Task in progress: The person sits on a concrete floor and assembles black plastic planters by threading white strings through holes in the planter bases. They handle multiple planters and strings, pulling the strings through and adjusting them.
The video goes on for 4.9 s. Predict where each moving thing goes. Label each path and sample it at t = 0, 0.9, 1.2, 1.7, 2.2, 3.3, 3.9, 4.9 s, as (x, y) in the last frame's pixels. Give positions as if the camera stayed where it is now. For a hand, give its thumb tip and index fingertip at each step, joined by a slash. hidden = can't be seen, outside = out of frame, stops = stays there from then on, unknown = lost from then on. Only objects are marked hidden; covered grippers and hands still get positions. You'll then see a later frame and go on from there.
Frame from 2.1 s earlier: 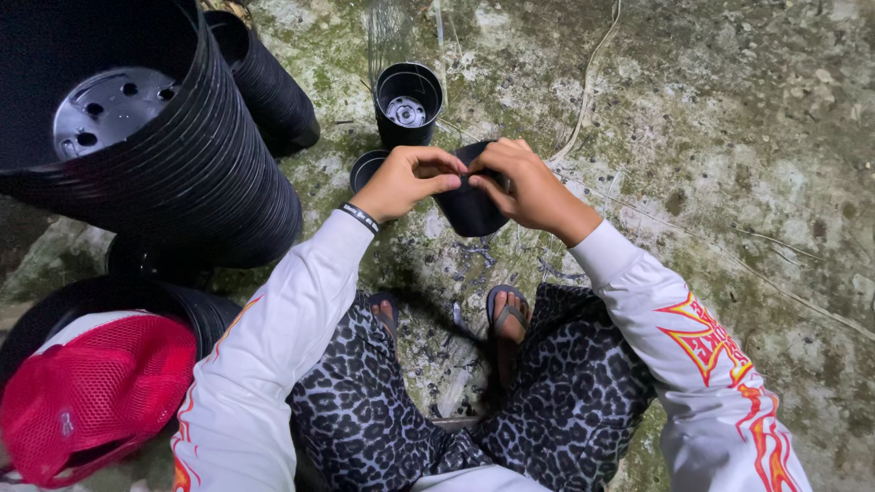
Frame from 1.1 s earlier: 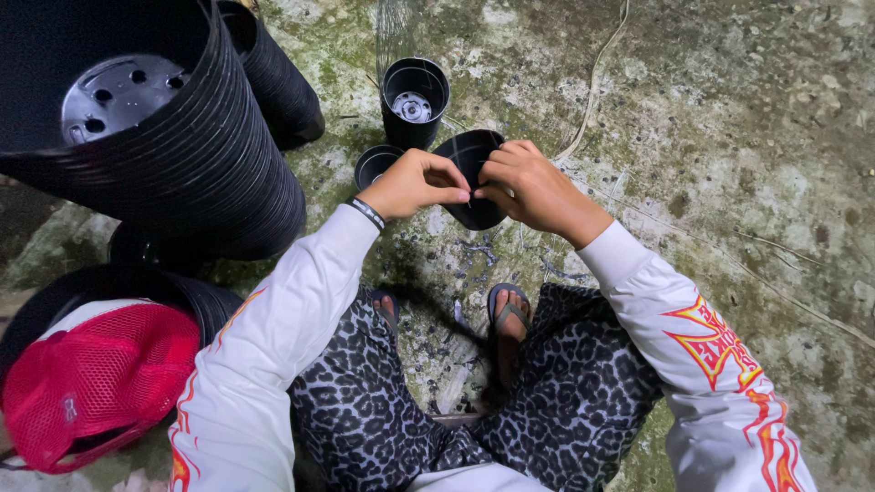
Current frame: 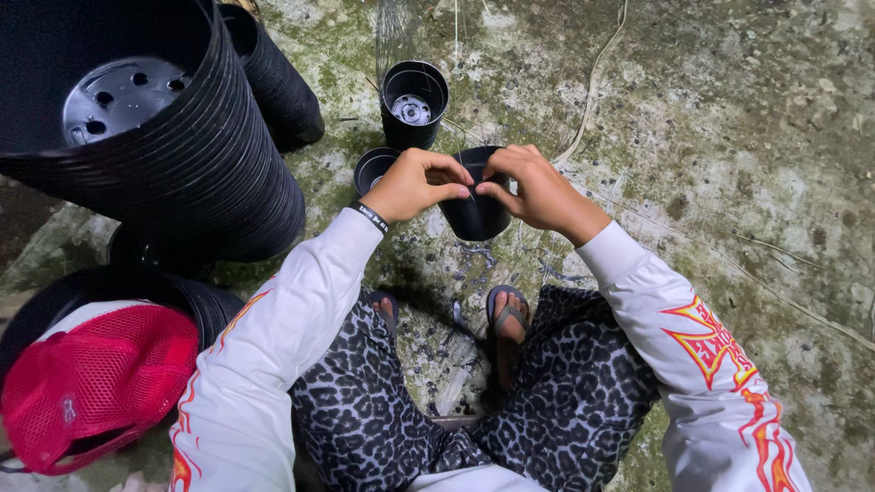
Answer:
small black plastic planter: (477, 195) (480, 166) (489, 157) (492, 149) (482, 183) (485, 173) (484, 174) (476, 182)
thin white hanger strings: (470, 186) (468, 158) (471, 158) (474, 162) (479, 175) (478, 178) (477, 178) (476, 171)
left hand: (464, 194)/(469, 186) (469, 163)/(463, 162) (468, 161)/(464, 163) (473, 165)/(470, 162) (472, 182)/(472, 175) (474, 188)/(473, 179) (473, 188)/(469, 181) (465, 206)/(460, 179)
right hand: (480, 195)/(488, 182) (478, 175)/(493, 167) (481, 177)/(493, 169) (481, 181)/(494, 173) (486, 188)/(500, 179) stops

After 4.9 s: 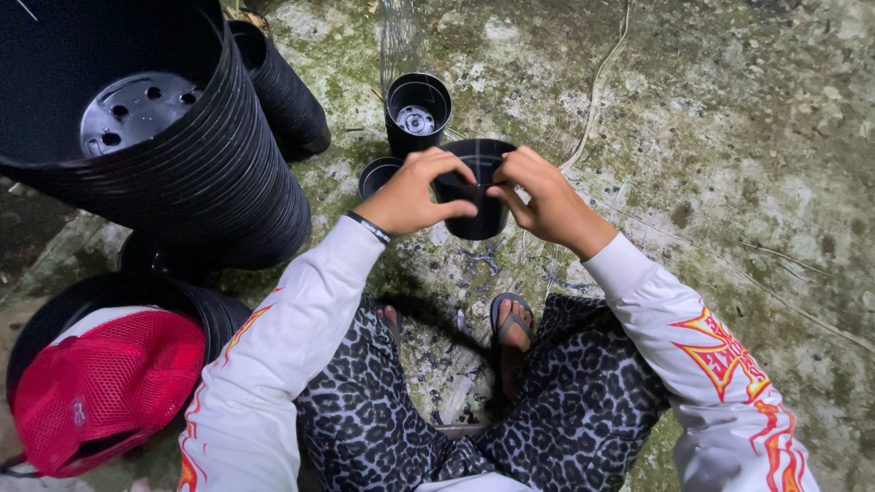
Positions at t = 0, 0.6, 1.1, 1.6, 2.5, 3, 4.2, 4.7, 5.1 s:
small black plastic planter: (477, 189) (459, 186) (468, 188) (482, 193) (456, 223) (453, 230) (427, 259) (434, 244) (425, 260)
thin white hanger strings: (477, 178) hidden hidden hidden (419, 72) (418, 78) (387, 57) (415, 81) (412, 73)
left hand: (466, 212)/(461, 186) (470, 213)/(467, 195) (448, 217)/(454, 178) (471, 222)/(469, 201) (418, 44)/(425, 36) (414, 49)/(424, 57) (379, 45)/(398, 73) (408, 67)/(434, 85) (410, 70)/(424, 97)
right hand: (491, 195)/(503, 186) (475, 231)/(469, 175) (485, 222)/(492, 201) (476, 230)/(488, 205) (478, 266)/(467, 240) (474, 268)/(462, 251) (434, 297)/(450, 282) (442, 278)/(455, 261) (432, 289)/(450, 276)

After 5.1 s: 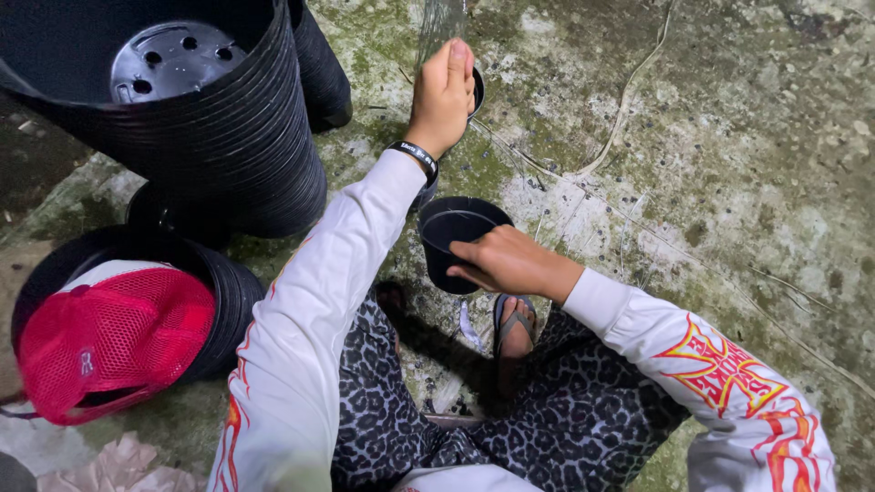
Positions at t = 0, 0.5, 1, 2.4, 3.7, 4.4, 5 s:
small black plastic planter: (463, 242) (465, 246) (471, 228) (450, 72) (457, 87) stops
thin white hanger strings: (459, 48) (444, 35) (456, 38) hidden hidden hidden hidden
thin white hanger strings: hidden hidden hidden hidden (579, 218) (601, 120) (503, 112)
left hand: (458, 45)/(467, 76) (448, 36)/(459, 64) (461, 27)/(472, 55) (520, 312)/(517, 287) (500, 307)/(500, 280) (543, 184)/(551, 172) (524, 169)/(521, 168)
right hand: (451, 274)/(469, 263) (456, 283)/(465, 268) (479, 269)/(463, 260) (436, 107)/(451, 108) (544, 240)/(559, 236) (600, 147)/(586, 165) (534, 175)/(521, 196)

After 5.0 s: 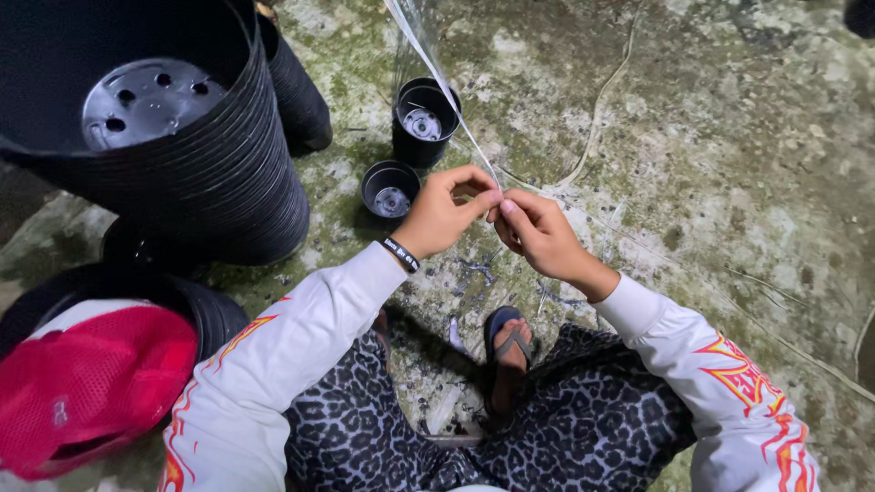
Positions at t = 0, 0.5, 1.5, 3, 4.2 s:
thin white hanger strings: (472, 144) (469, 157) (511, 201) (499, 208) (494, 214)
left hand: (495, 197)/(493, 196) (481, 182)/(480, 186) (507, 224)/(502, 220) (493, 222)/(491, 216) (492, 224)/(487, 216)
right hand: (505, 203)/(495, 223) (496, 210)/(489, 229) (523, 192)/(518, 198) (504, 225)/(506, 209) (496, 223)/(504, 210)

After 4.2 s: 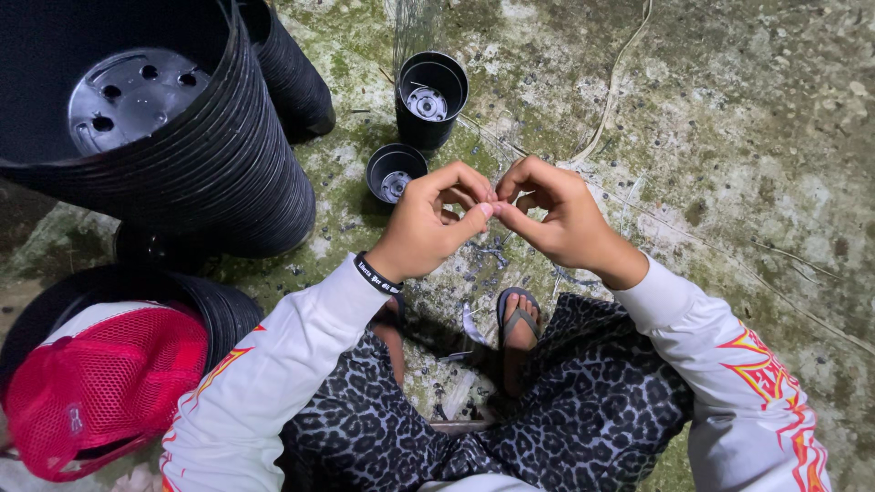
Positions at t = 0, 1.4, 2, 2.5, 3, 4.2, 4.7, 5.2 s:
thin white hanger strings: (494, 201) (497, 193) (498, 196) (500, 195) (498, 196) (485, 193) (483, 192) (475, 186)
left hand: (491, 211)/(486, 203) (481, 195)/(476, 189) (492, 213)/(485, 204) (492, 213)/(486, 206) (492, 210)/(487, 199) (480, 196)/(482, 181) (479, 194)/(479, 180) (472, 181)/(467, 172)
right hand: (496, 210)/(504, 197) (509, 200)/(509, 198) (508, 190)/(510, 193) (509, 188)/(511, 195) (505, 195)/(505, 192) (492, 209)/(497, 205) (491, 203)/(495, 203) (484, 203)/(486, 204)

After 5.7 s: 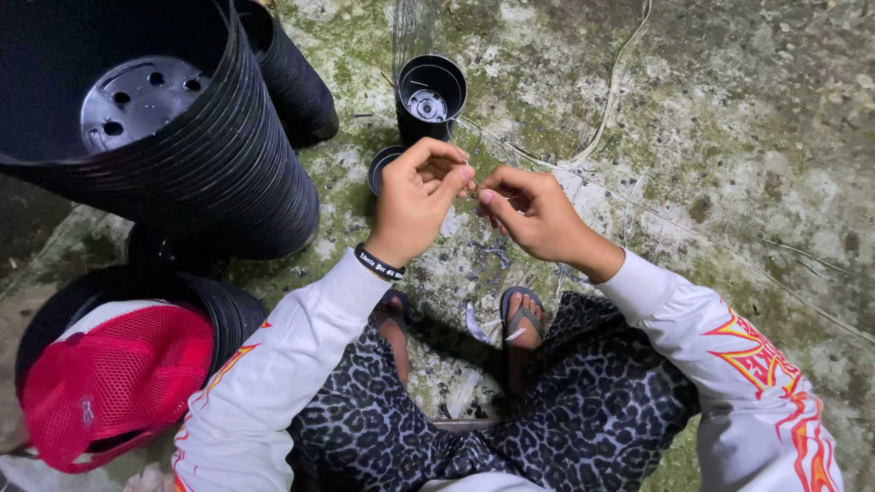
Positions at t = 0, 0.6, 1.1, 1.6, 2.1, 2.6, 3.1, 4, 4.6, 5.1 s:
thin white hanger strings: (473, 184) (422, 147) (399, 142) (495, 180) (495, 179) (542, 169) (563, 172) (558, 153) (562, 144) (609, 131)
left hand: (467, 173)/(463, 163) (405, 117)/(397, 107) (383, 105)/(373, 93) (488, 184)/(494, 175) (481, 183)/(480, 183) (476, 232)/(477, 243) (454, 232)/(451, 249) (430, 193)/(407, 202) (428, 185)/(410, 193) (400, 206)/(397, 206)
right hand: (481, 198)/(478, 204) (495, 194)/(483, 202) (509, 204)/(506, 191) (493, 196)/(490, 174) (503, 183)/(501, 179) (564, 137)/(559, 144) (604, 125)/(598, 138) (651, 118)/(647, 128) (654, 110)/(647, 127) (614, 111)/(614, 127)

